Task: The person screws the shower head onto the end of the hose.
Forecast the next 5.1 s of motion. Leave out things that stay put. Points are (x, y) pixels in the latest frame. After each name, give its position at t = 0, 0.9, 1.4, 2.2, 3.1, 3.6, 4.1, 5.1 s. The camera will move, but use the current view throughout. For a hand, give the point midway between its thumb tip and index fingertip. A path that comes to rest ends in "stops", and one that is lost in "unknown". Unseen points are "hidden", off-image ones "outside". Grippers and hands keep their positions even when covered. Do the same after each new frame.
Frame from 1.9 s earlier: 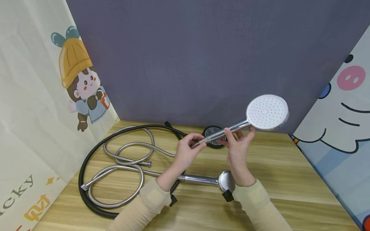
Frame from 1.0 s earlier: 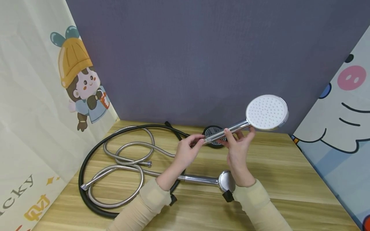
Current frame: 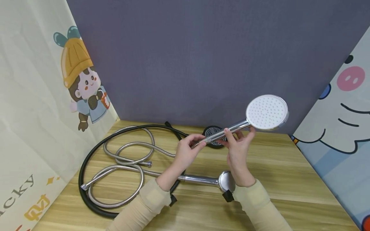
chrome shower head with large white face: (260, 116) (260, 116) (261, 116) (262, 118) (262, 118) (256, 118) (251, 117) (243, 115)
left hand: (207, 141) (207, 141) (208, 142) (209, 144) (212, 142) (217, 141) (217, 142) (213, 141)
right hand: (240, 125) (240, 125) (240, 125) (241, 126) (242, 126) (238, 127) (234, 128) (233, 132)

